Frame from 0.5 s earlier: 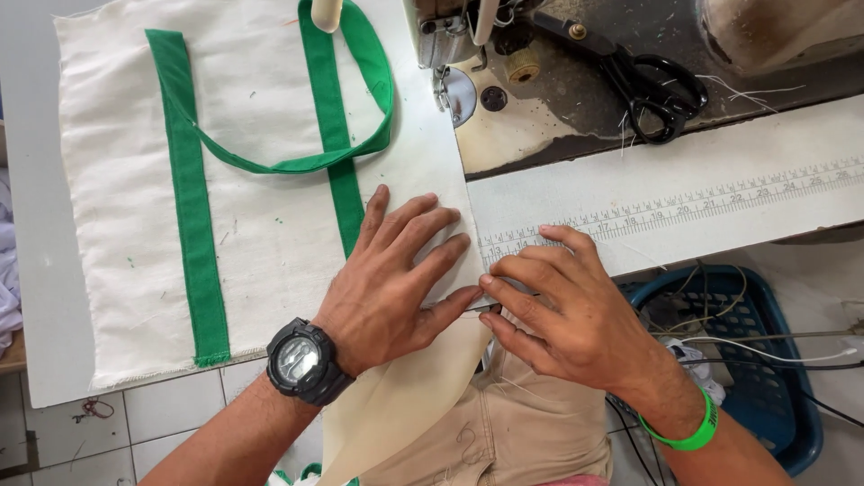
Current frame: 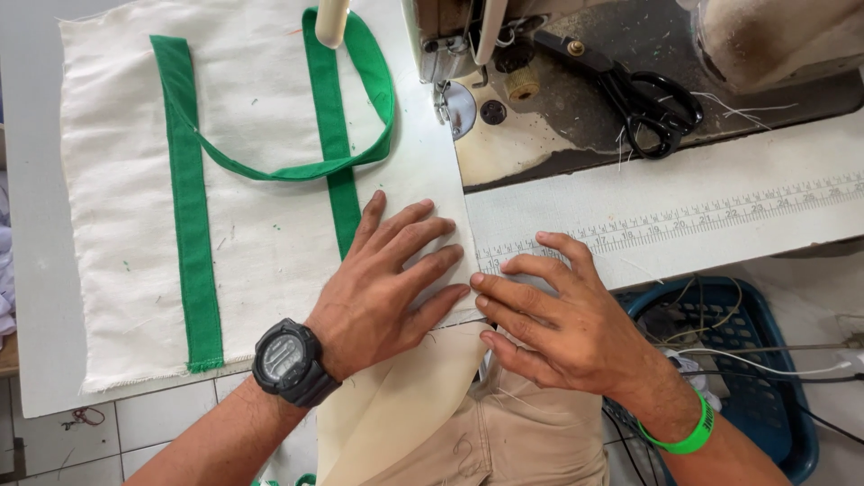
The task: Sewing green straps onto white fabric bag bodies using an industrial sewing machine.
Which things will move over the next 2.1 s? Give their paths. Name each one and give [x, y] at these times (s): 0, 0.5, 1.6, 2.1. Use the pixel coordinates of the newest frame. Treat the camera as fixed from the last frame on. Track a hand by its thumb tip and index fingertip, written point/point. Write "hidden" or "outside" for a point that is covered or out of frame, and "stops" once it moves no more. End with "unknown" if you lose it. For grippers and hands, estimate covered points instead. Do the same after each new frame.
white fabric bag with green straps: [255, 180] [259, 165] [246, 49] [234, 7]
left hand: [464, 288]/[457, 257] [463, 277]/[455, 242] [443, 164]/[431, 121] [425, 105]/[410, 70]
right hand: [484, 331]/[483, 307] [477, 322]/[477, 290] [452, 202]/[461, 171] [497, 228]/[509, 163]

